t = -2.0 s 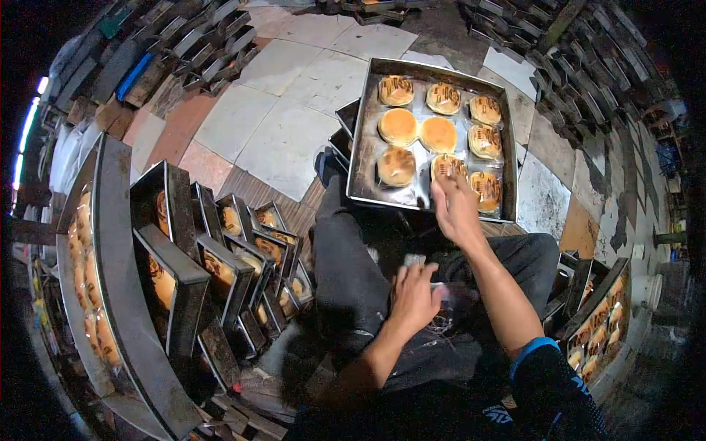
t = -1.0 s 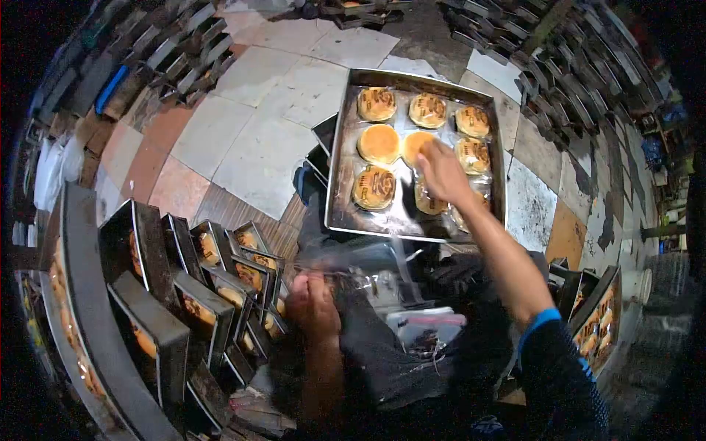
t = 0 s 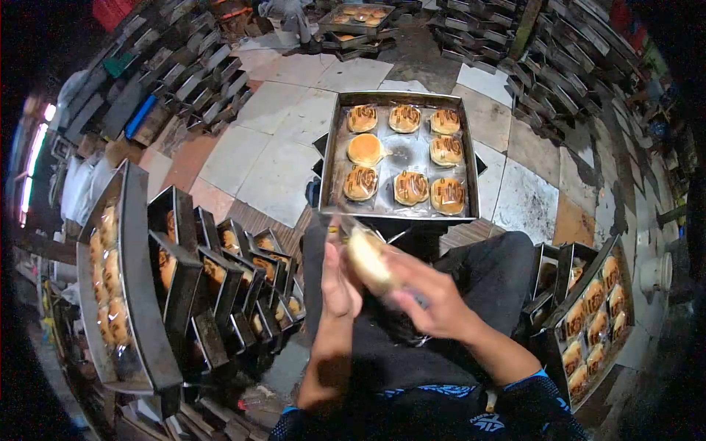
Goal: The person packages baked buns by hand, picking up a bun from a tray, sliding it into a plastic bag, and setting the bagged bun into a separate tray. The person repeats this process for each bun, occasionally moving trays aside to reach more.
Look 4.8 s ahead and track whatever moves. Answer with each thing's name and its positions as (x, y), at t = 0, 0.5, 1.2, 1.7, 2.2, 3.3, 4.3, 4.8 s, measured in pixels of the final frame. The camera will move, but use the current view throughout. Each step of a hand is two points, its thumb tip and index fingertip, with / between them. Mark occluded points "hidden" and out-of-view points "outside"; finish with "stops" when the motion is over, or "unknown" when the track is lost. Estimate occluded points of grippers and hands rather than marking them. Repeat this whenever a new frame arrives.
round golden bun: (372, 262) (324, 243) (376, 290) (332, 269) (340, 278) (401, 150) stops
clear printed plastic bag: (359, 251) (329, 251) (372, 284) (335, 273) (342, 279) (401, 150) stops
clear printed plastic bag: hidden hidden hidden hidden hidden hidden (314, 237) (319, 250)
left hand: (324, 244)/(343, 219) (293, 267)/(325, 231) (340, 288)/(347, 266) (301, 284)/(296, 283) (296, 291)/(296, 291) (403, 280)/(401, 277) (294, 245)/(294, 242) (285, 262)/(291, 252)
right hand: (397, 294)/(386, 263) (389, 346)/(377, 335) (384, 293)/(387, 281) (355, 263)/(356, 259) (360, 252)/(364, 265) (416, 252)/(420, 252) (352, 169)/(358, 166) (358, 148)/(368, 137)

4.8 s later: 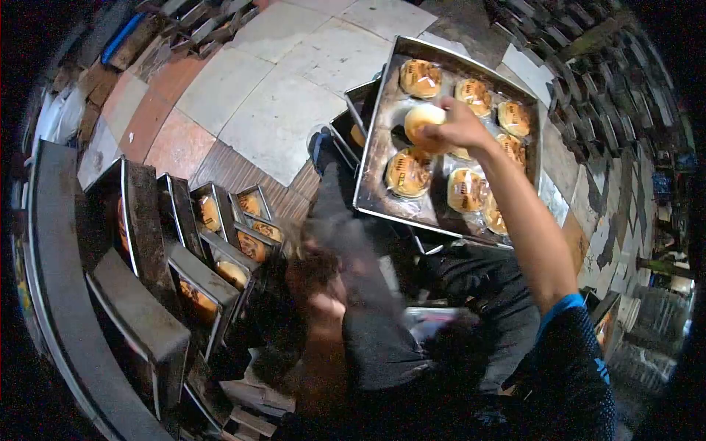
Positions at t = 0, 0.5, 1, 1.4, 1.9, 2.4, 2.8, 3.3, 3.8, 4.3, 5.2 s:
square metal baking tray: (455, 143) (455, 143) (455, 143) (455, 143) (455, 143) (455, 143) (455, 143) (455, 143) (455, 143) (455, 143) (575, 217)
bagged round bun: (468, 190) (468, 190) (468, 190) (468, 190) (468, 190) (468, 190) (468, 190) (468, 190) (468, 190) (503, 214) (580, 279)
round golden bun: (465, 138) (465, 138) (465, 138) (465, 138) (465, 138) (465, 138) (465, 138) (465, 138) (465, 138) (465, 138) (598, 210)
round golden bun: (426, 127) (490, 338) (508, 380) outside (437, 377) (442, 371) (434, 411) (380, 318) (363, 351) (426, 183) (603, 185)
clear printed plastic bag: (465, 138) (465, 138) (465, 138) (465, 138) (465, 138) (465, 138) (465, 138) (465, 138) (465, 138) (465, 138) (598, 210)
clear printed plastic bag: (342, 256) (439, 330) (481, 393) outside (449, 404) (448, 384) (442, 421) (383, 323) (365, 355) (428, 185) (610, 194)
left hand: (293, 266)/(302, 254) (363, 304)/(362, 291) (414, 426)/(402, 352) outside (393, 425)/(444, 352) (395, 388)/(451, 346) (393, 431)/(388, 426) (353, 324)/(349, 323) (324, 378)/(319, 373) (340, 325)/(336, 312) (398, 323)/(382, 319)
right hand: (425, 126)/(437, 113) (528, 351)/(507, 320) (507, 408)/(527, 380) outside outside/(460, 440) (473, 404)/(487, 395) (489, 398)/(498, 391) (401, 313)/(409, 313) (428, 333)/(429, 336) (463, 185)/(455, 184) (591, 380)/(587, 381)

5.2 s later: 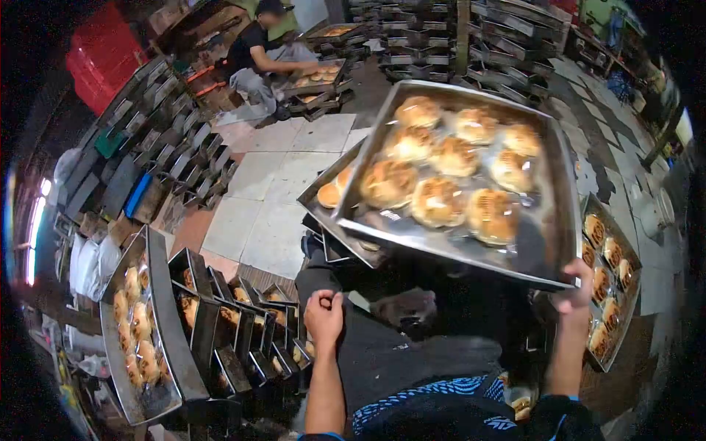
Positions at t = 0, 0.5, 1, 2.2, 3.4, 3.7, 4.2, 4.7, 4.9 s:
square metal baking tray: (461, 176) (611, 269) (611, 271) (606, 261) stops
bagged round bun: (438, 202) (602, 259) (610, 261) hidden hidden hidden hidden hidden hidden
round golden bun: (455, 157) (619, 254) (622, 258) hidden hidden hidden hidden hidden hidden
round golden bun: (410, 143) (609, 225) (622, 229) hidden hidden hidden hidden hidden hidden
round golden bun: hidden (423, 191) (423, 191) (426, 196) (303, 276) (309, 276) (360, 305) (327, 294) (321, 278)
clear printed plastic bag: (455, 157) (619, 254) (622, 258) hidden hidden hidden hidden hidden hidden
clear printed plastic bag: (410, 143) (609, 225) (622, 229) hidden hidden hidden hidden hidden hidden
clear printed plastic bag: hidden hidden hidden (343, 293) (315, 288) (315, 285) (364, 306) (332, 299) (324, 280)
left hand: (338, 295)/(330, 297) (394, 304)/(397, 293) (409, 296)/(398, 301) (300, 272)/(301, 271) (273, 288)/(300, 256) (279, 277)/(305, 257) (320, 299)/(317, 293) (301, 305)/(298, 302) (289, 284)/(289, 285)
right hand: (569, 266)/(568, 270) (616, 358)/(614, 361) (620, 342)/(639, 338) (406, 179)/(421, 180) (369, 339)/(353, 332) (388, 360)/(383, 356) (354, 271)/(355, 267) (332, 276)/(330, 271) (314, 248)/(320, 253)

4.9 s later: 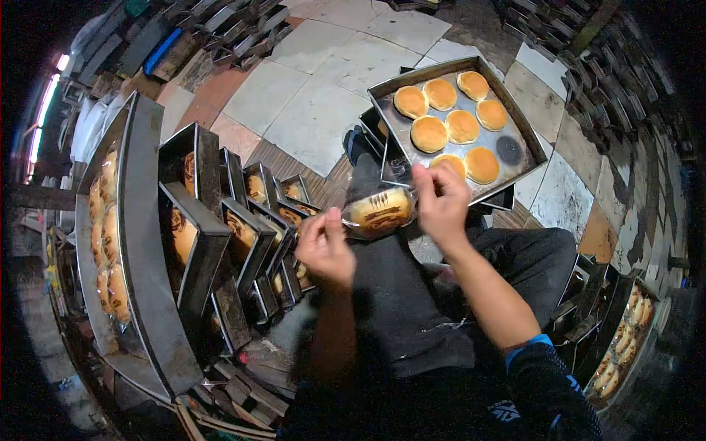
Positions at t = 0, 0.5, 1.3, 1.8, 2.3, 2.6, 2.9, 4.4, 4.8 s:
round golden bun: (379, 212) (375, 259) (514, 150) stops
round golden bun: (481, 165) (481, 165) (481, 165) (481, 165) (482, 166) (508, 168) (468, 244) (426, 272) (392, 243)
clear printed plastic bag: (379, 212) (374, 259) (514, 150) stops
clear printed plastic bag: hidden hidden (452, 285) (431, 231) (405, 230) (397, 213) (416, 224) (416, 261) (389, 251)
left hand: (346, 222)/(346, 223) (347, 268)/(346, 272) (462, 272)/(454, 272) (405, 214)/(404, 214) (346, 201)/(355, 206) (365, 200)/(370, 204) (383, 227)/(398, 204) (398, 270)/(418, 243) (360, 282)/(356, 275)
right hand: (408, 188)/(413, 198) (412, 265)/(410, 247) (480, 274)/(481, 269) (512, 221)/(504, 223) (494, 145)/(496, 154) (532, 157)/(515, 154) (489, 284)/(497, 246) (479, 288)/(487, 282) (447, 251)/(447, 244)

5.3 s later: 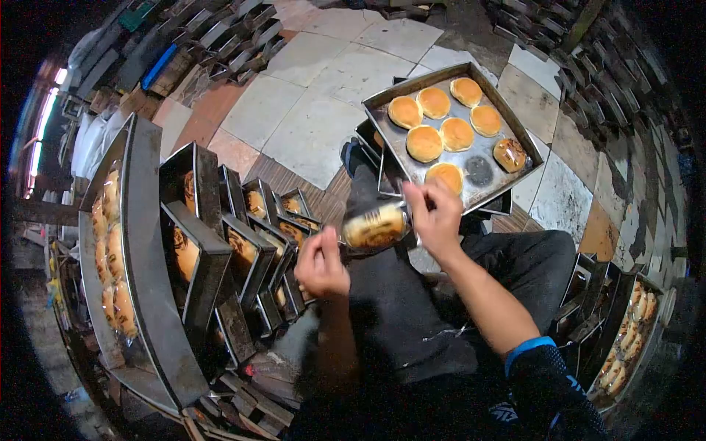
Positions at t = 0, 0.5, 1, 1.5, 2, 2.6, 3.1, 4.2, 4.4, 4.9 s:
round golden bun: (375, 227) (373, 285) (482, 168) stops
round golden bun: (443, 179) (443, 179) (443, 179) (443, 179) (443, 179) (440, 183) (487, 277) (480, 288) (465, 286) (433, 289)
clear printed plastic bag: (375, 227) (373, 284) (482, 168) stops
clear printed plastic bag: hidden hidden hidden (474, 272) (384, 224) (394, 232) (426, 289) (431, 277) (429, 266) (427, 288)
left hand: (335, 240)/(338, 243) (341, 286)/(339, 292) (449, 260)/(444, 252) (467, 281)/(460, 276) (354, 227)/(354, 233) (355, 225)/(354, 229) (385, 240)/(391, 245) (379, 264)/(377, 264) (376, 270)/(397, 237) (418, 338)/(420, 246)
right hand: (405, 203)/(412, 215) (403, 291)/(403, 268) (505, 181)/(506, 185) (508, 267)/(510, 264) (490, 232)/(487, 228) (444, 175)/(451, 174) (505, 309)/(505, 258) (511, 304)/(494, 267) (476, 325)/(480, 289) (460, 345)/(450, 330)

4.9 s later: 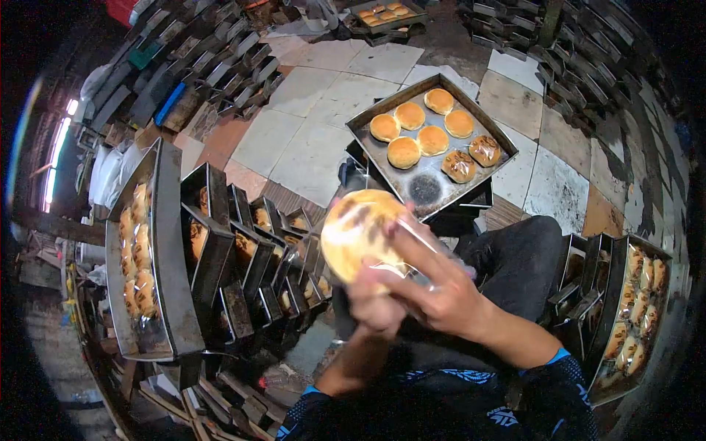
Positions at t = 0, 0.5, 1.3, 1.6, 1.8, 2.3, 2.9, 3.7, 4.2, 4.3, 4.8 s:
round golden bun: (365, 236) (381, 222) (373, 268) (361, 250) (359, 228) (359, 282) (423, 188) stops
round golden bun: (432, 140) (432, 140) (432, 140) (432, 140) (432, 140) (432, 140) (432, 140) (432, 140) (432, 140) (436, 142) (417, 216)
clear printed plastic bag: (367, 240) (382, 234) (375, 277) (363, 256) (361, 230) (360, 283) (423, 188) stops
left hand: (344, 263)/(353, 205) (350, 218)/(377, 200) (328, 269)/(324, 267) (326, 260)/(325, 259) (318, 226)/(319, 226) (324, 289)/(320, 292) (425, 256)/(419, 244) (355, 219)/(355, 217) (340, 218)/(340, 221) (337, 211)/(340, 216) (354, 211)/(352, 205)
right hand: (401, 289)/(375, 262) (395, 321)/(387, 307) (402, 246)/(399, 235) (380, 235)/(382, 229) (363, 189)/(366, 195) (392, 259)/(393, 253) (444, 189)/(450, 197) (443, 192)/(438, 195) (436, 122)/(445, 130) (442, 126)/(446, 133) (432, 224)/(426, 203)

